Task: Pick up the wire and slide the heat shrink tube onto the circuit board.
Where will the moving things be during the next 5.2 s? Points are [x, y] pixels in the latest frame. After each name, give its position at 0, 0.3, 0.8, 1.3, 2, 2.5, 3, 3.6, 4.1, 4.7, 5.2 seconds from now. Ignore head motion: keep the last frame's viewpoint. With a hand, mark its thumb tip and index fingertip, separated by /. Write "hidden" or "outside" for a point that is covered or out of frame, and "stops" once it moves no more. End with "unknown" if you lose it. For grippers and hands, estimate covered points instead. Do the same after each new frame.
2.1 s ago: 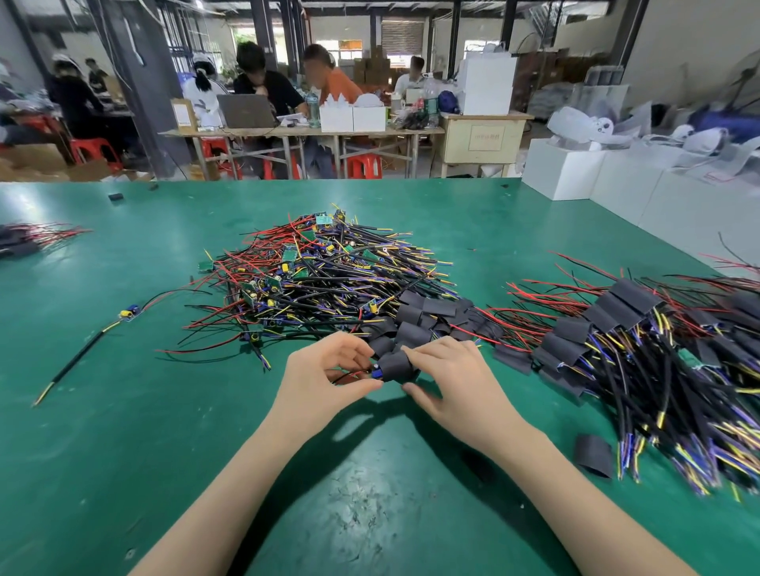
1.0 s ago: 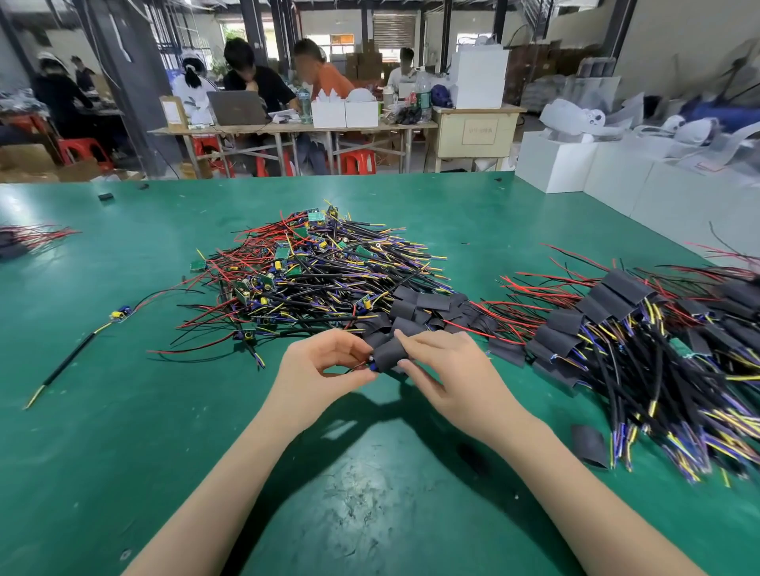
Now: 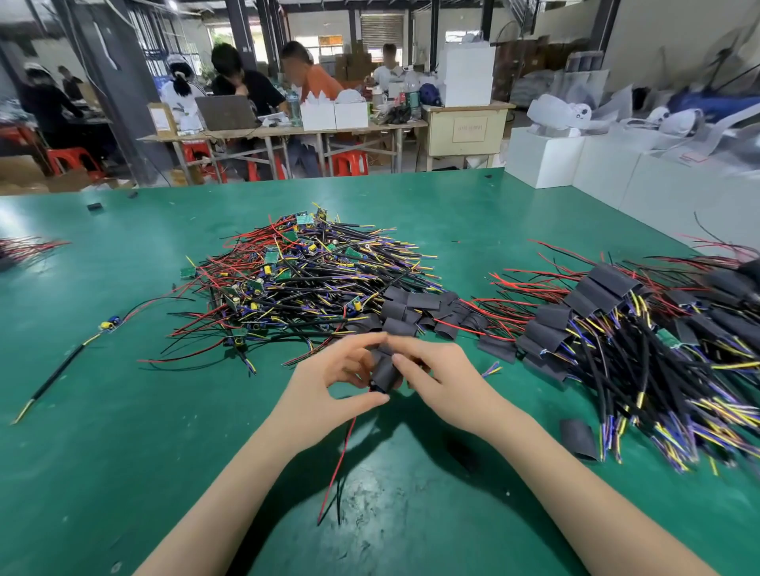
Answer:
wire assembly with small circuit board: [379, 381] [377, 380] [378, 383] [500, 267] hidden hidden hidden hidden hidden hidden hidden
black heat shrink tube: [385, 372] [382, 371] [381, 375] [507, 268] hidden hidden hidden hidden hidden hidden hidden
wire assembly with small circuit board: [235, 341] [235, 341] [235, 341] [235, 341] [229, 343] [224, 353] [251, 352] [251, 347] [248, 340] [293, 363] [315, 362]
black heat shrink tube: hidden hidden hidden [382, 364] [382, 364] [369, 374] [415, 369] [421, 373] [418, 349] [391, 364] [399, 359]
left hand: [385, 399]/[385, 340] [384, 392]/[383, 352] [381, 394]/[379, 364] [338, 347]/[334, 312] [242, 365]/[243, 325] [248, 350]/[236, 349] [289, 338]/[293, 339] [277, 340]/[286, 347] [279, 330]/[287, 338] [337, 356]/[338, 360] [351, 363]/[355, 356]
right hand: [395, 353]/[376, 338] [382, 387]/[373, 335] [376, 402]/[367, 350] [524, 274]/[524, 265] [388, 398]/[390, 341] [367, 392]/[356, 367] [405, 378]/[402, 351] [413, 386]/[418, 361] [414, 361]/[410, 337] [395, 375]/[381, 355] [397, 371]/[387, 345]

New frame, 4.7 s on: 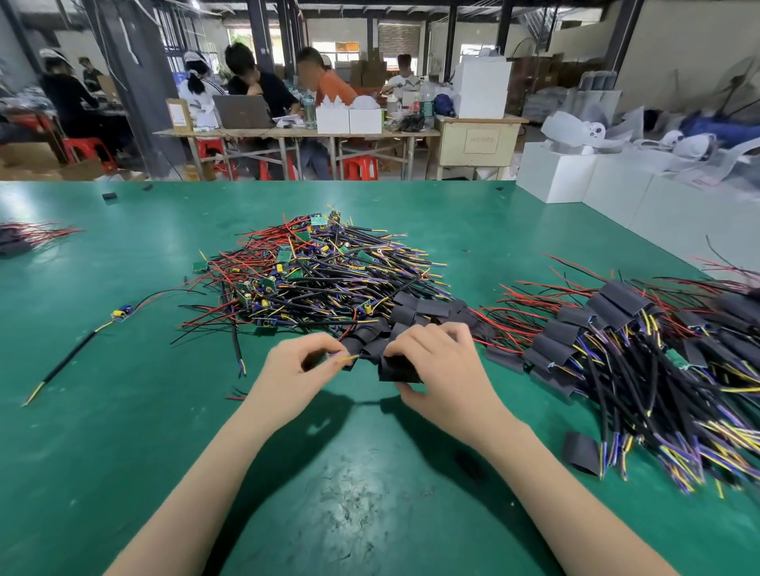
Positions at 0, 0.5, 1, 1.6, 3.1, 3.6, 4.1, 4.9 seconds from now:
wire assembly with small circuit board: [306, 361] [328, 361] [358, 377] [370, 381] hidden hidden hidden hidden
black heat shrink tube: [400, 368] [409, 364] [388, 377] [388, 382] hidden hidden hidden hidden
wire assembly with small circuit board: hidden hidden hidden hidden [261, 318] [259, 325] [262, 351] [284, 355]
black heat shrink tube: hidden hidden hidden hidden [402, 354] [433, 372] [443, 374] [447, 330]
left hand: [347, 357]/[348, 361] [360, 365]/[365, 358] [359, 355]/[362, 363] [362, 383]/[360, 370] [284, 349]/[280, 310] [282, 346]/[275, 335] [290, 353]/[292, 333] [323, 347]/[331, 359]
right hand: [403, 379]/[391, 358] [406, 375]/[398, 349] [388, 390]/[373, 360] [386, 395]/[374, 367] [403, 380]/[402, 337] [425, 376]/[420, 366] [430, 384]/[429, 356] [445, 344]/[441, 307]

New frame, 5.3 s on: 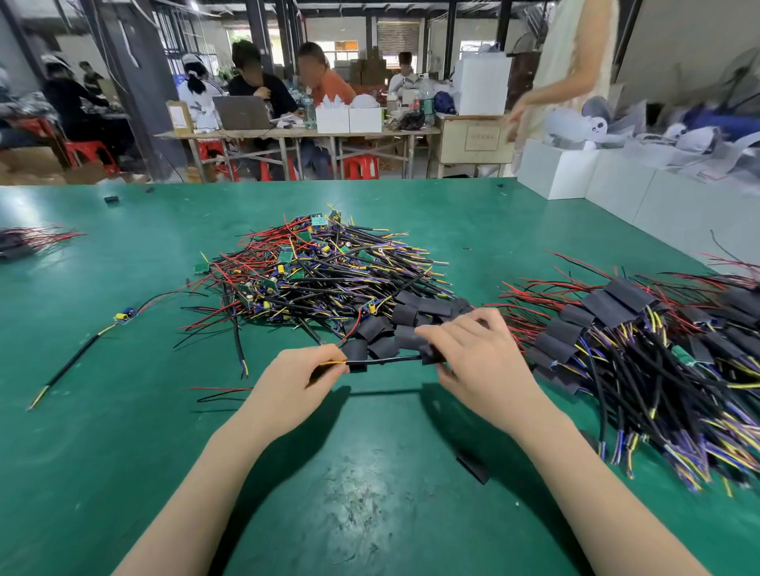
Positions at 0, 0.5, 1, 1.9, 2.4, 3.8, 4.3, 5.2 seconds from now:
wire assembly with small circuit board: [309, 372] [373, 382] [379, 390] [375, 380] [376, 375] [378, 373] [381, 378] [386, 375]
black heat shrink tube: [432, 352] [401, 382] [411, 378] [414, 379] [403, 375] [405, 373] [408, 377] [413, 378]
left hand: [344, 363]/[345, 372] [377, 394]/[389, 346] [368, 397]/[367, 385] [364, 374]/[375, 370] [364, 377]/[363, 372] [367, 378]/[360, 374] [373, 385]/[366, 376] [375, 381]/[367, 371]
right hand: [451, 359]/[430, 335] [404, 390]/[384, 357] [419, 390]/[406, 372] [396, 386]/[391, 360] [396, 381]/[396, 362] [393, 386]/[382, 353] [394, 395]/[390, 361] [407, 390]/[400, 379]

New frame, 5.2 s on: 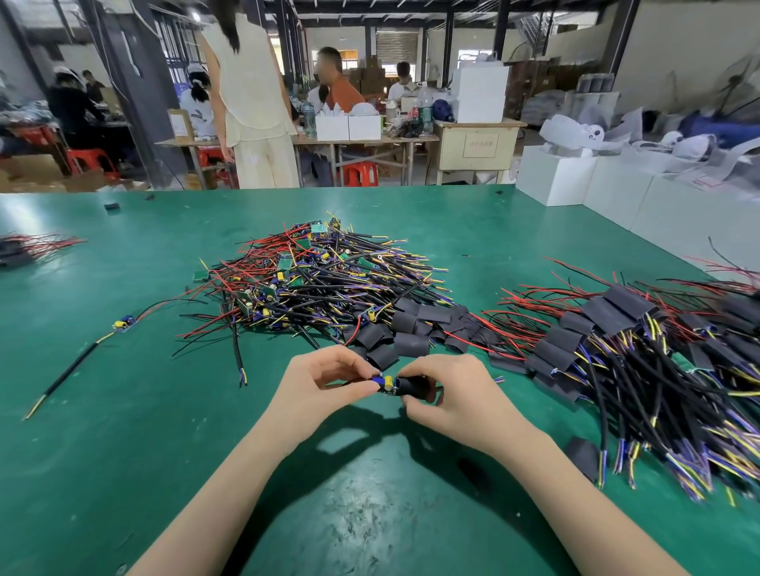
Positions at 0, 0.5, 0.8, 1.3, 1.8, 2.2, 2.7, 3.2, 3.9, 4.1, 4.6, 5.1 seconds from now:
wire assembly with small circuit board: [386, 384] [384, 375] [386, 378] [389, 395] [381, 385] [375, 392] [481, 291] hidden hidden hidden hidden hidden
black heat shrink tube: [413, 386] [412, 382] [411, 389] [408, 399] [394, 385] [387, 390] [491, 292] hidden hidden hidden hidden hidden
wire assembly with small circuit board: hidden hidden hidden hidden hidden hidden hidden hidden hidden hidden [251, 315] [256, 293]
black heat shrink tube: [412, 344] [412, 344] [412, 344] [412, 344] [412, 344] [412, 344] [412, 344] [412, 344] [412, 344] [409, 345] [429, 369] [435, 373]
left hand: [375, 389]/[367, 379] [371, 379]/[367, 373] [372, 377]/[378, 364] [383, 402]/[385, 388] [375, 396]/[372, 378] [373, 405]/[376, 379] [336, 346]/[338, 331] [296, 350]/[306, 343] [294, 351]/[293, 328] [298, 347]/[285, 310] [252, 334]/[259, 331] [278, 287]/[280, 276]
right hand: [407, 399]/[400, 387] [396, 396]/[392, 377] [398, 400]/[397, 386] [391, 411]/[391, 393] [396, 395]/[409, 389] [383, 402]/[393, 384] [487, 297]/[490, 295] [578, 332]/[650, 301] [406, 374]/[402, 335] [406, 374]/[403, 353] [416, 368]/[425, 360] [432, 379]/[428, 359]

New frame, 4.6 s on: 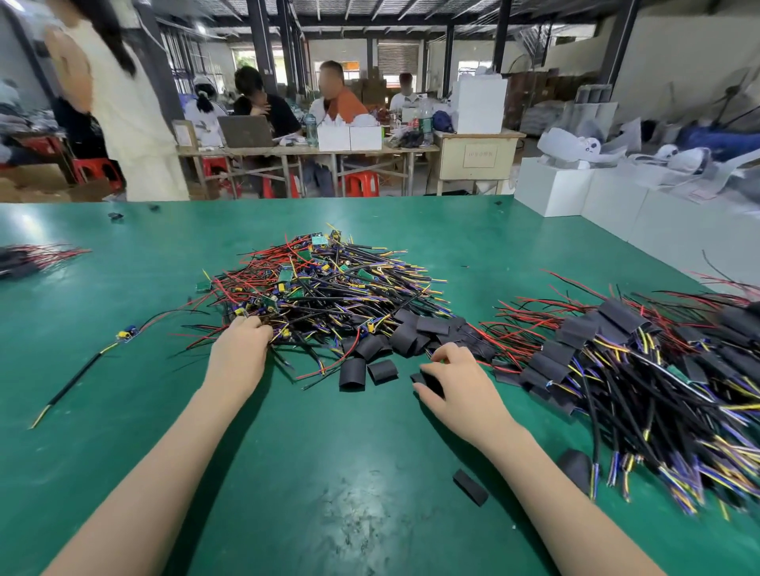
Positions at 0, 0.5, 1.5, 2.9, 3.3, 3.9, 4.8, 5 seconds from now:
wire assembly with small circuit board: [252, 327] [257, 307] [291, 392] [367, 392] [371, 397] [372, 404] [371, 395] [370, 396]
black heat shrink tube: [426, 381] [432, 386] [427, 374] [391, 390] [399, 389] [401, 400] stops
left hand: [253, 346]/[260, 343] [279, 301]/[281, 290] [325, 384]/[341, 379] [367, 403]/[365, 389] [364, 406]/[371, 382] [363, 409]/[363, 399] [363, 397]/[363, 394] [364, 401]/[363, 395]
right hand: [414, 380]/[423, 371] [430, 391]/[426, 371] [427, 383]/[425, 369] [391, 406]/[383, 374] [396, 401]/[391, 374] [397, 411]/[394, 388] stops

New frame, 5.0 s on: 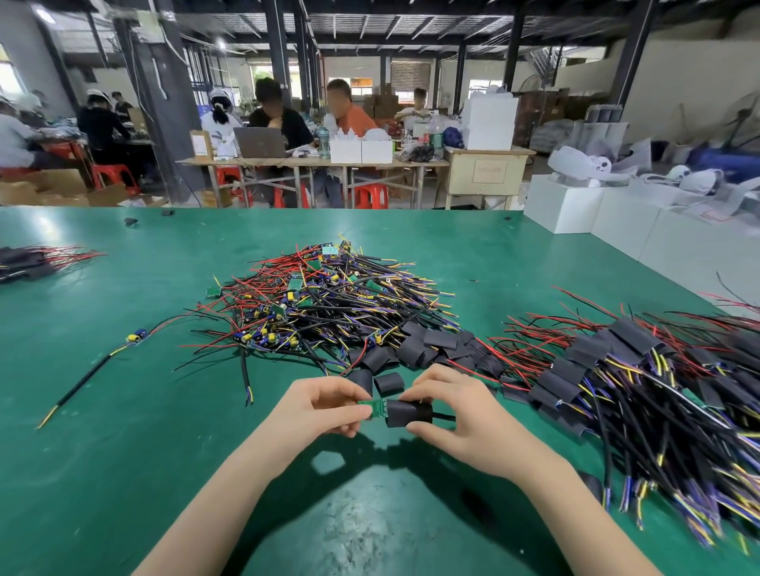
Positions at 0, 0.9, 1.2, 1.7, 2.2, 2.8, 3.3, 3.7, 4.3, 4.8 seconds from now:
wire assembly with small circuit board: [378, 409] [378, 408] [377, 412] [378, 412] [384, 410] [408, 391] [612, 330] [621, 333] stops
black heat shrink tube: [408, 413] [405, 406] [405, 413] [406, 417] [407, 413] [422, 394] [616, 332] [624, 334] stops
wire assembly with small circuit board: hidden hidden hidden hidden hidden hidden [247, 338] [247, 338] [251, 347] [264, 354]
black heat shrink tube: [388, 384] [388, 384] [388, 384] [388, 384] [388, 384] [388, 384] [388, 384] [388, 384] [392, 386] [428, 406]
left hand: [371, 413]/[369, 407] [370, 413]/[370, 403] [371, 412]/[370, 409] [374, 419]/[376, 405] [372, 418]/[375, 409] [367, 396]/[376, 383] [316, 378]/[328, 373] [255, 390]/[258, 365] [291, 383]/[296, 366] [290, 368]/[295, 362]
right hand: [405, 423]/[400, 399] [401, 419]/[397, 388] [401, 434]/[397, 399] [403, 430]/[398, 412] [407, 427]/[401, 406] [420, 407]/[415, 384] [609, 336]/[635, 322] [408, 407]/[402, 361] [394, 408]/[384, 384] [419, 413]/[421, 395]

